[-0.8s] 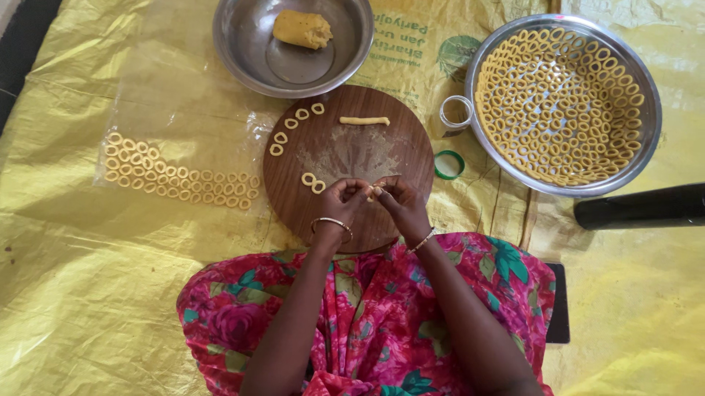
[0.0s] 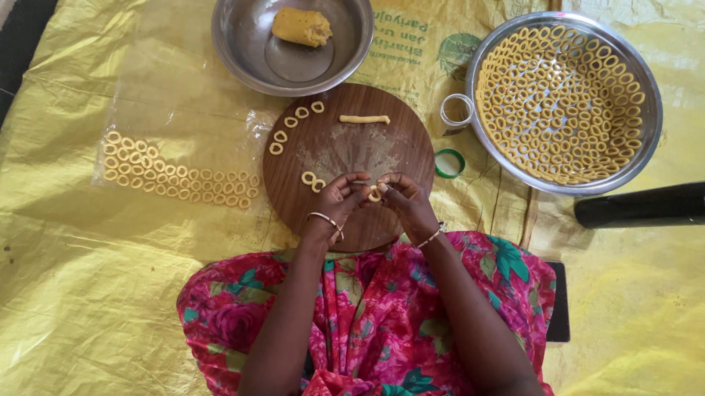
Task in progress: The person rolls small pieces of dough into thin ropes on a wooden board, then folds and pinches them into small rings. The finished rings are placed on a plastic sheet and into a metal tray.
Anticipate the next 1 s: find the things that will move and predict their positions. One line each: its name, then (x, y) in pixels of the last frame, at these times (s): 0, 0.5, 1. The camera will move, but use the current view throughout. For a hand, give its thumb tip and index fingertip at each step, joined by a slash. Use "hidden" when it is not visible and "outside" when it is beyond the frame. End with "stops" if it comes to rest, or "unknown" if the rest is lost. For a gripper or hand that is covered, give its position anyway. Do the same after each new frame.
freshly shaped dough ring: (374, 195) (351, 197) (352, 196)
left hand: (367, 189)/(367, 176) (346, 185)/(346, 181) (319, 178)/(317, 172)
right hand: (385, 187)/(382, 183) (401, 179)/(393, 168) (402, 179)/(395, 169)

